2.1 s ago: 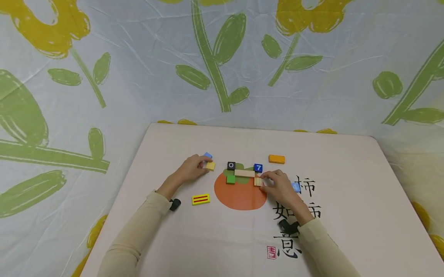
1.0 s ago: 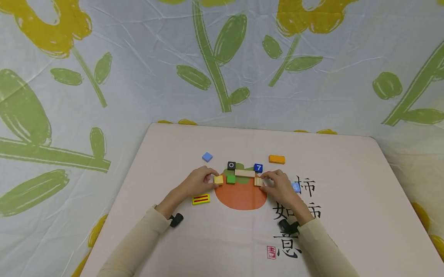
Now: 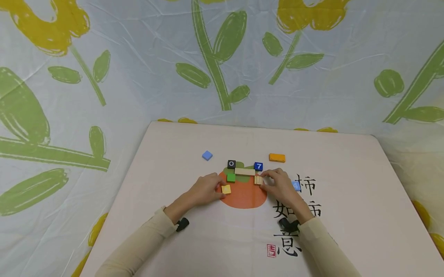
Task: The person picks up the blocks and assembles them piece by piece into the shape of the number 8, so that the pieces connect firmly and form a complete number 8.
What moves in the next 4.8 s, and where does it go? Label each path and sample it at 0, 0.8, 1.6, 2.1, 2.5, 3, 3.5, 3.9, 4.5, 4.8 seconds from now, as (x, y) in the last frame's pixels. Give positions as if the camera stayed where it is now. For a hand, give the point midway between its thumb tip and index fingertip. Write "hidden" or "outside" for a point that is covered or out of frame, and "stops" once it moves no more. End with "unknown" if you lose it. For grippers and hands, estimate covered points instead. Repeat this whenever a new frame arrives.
right hand: (262, 183) (262, 183) (262, 183) (262, 182) (262, 183) (265, 181) (281, 179) (295, 181) (301, 199) (299, 203)

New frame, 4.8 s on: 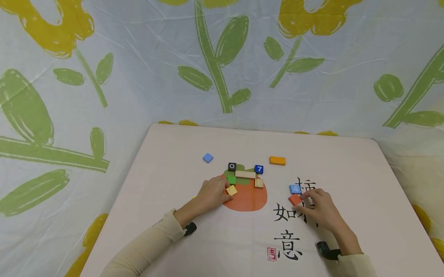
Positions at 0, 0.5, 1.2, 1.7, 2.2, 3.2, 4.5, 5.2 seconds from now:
red square block: (296, 200) (295, 200) (286, 198) (267, 197) (261, 196) (259, 193) stops
left hand: (232, 195) (232, 195) (232, 195) (232, 195) (232, 194) (232, 194) (232, 195) (221, 193)
right hand: (299, 205) (299, 205) (292, 203) (272, 201) (265, 200) stops

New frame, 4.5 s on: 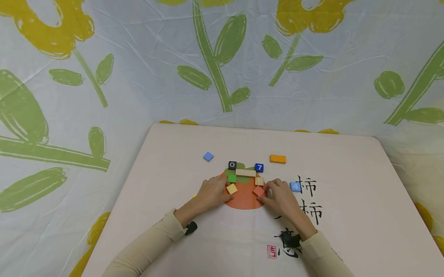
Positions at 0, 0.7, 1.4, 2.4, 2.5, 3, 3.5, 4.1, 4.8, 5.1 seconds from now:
yellow block with red stripes: hidden hidden (201, 197) (202, 199) (202, 199) (202, 199) (202, 198) (210, 195) (223, 195) (231, 195)
left hand: (232, 194) (221, 192) (205, 197) (202, 203) (202, 203) (202, 203) (202, 202) (210, 198) (223, 198) (232, 198)

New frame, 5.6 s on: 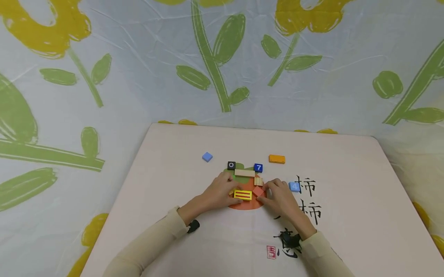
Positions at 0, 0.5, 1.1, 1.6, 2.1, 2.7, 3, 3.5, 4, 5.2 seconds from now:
right hand: (262, 196) (262, 196) (262, 196) (262, 196) (262, 196) (262, 196) (262, 196) (267, 191) (293, 182) (298, 185)

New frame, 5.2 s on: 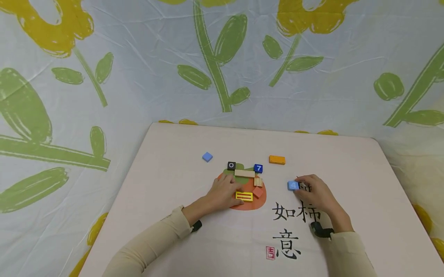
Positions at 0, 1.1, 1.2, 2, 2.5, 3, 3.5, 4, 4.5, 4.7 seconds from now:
light blue square block: (293, 185) (265, 154) (264, 154) (258, 158) stops
right hand: (298, 186) (270, 155) (268, 155) (262, 157) stops

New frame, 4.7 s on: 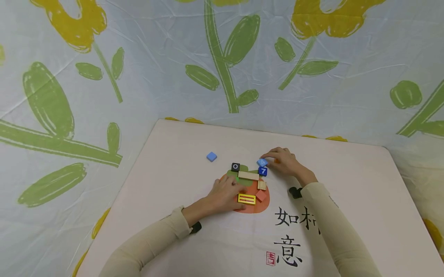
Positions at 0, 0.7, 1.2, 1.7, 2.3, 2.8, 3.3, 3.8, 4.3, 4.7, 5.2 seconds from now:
light blue square block: (212, 156) (212, 156) (212, 156) (212, 156) (219, 154) (229, 154) (233, 157) (235, 157) stops
left hand: (248, 200) (222, 166) (214, 156) (213, 158) (220, 155) (230, 155) (234, 157) (236, 158) stops

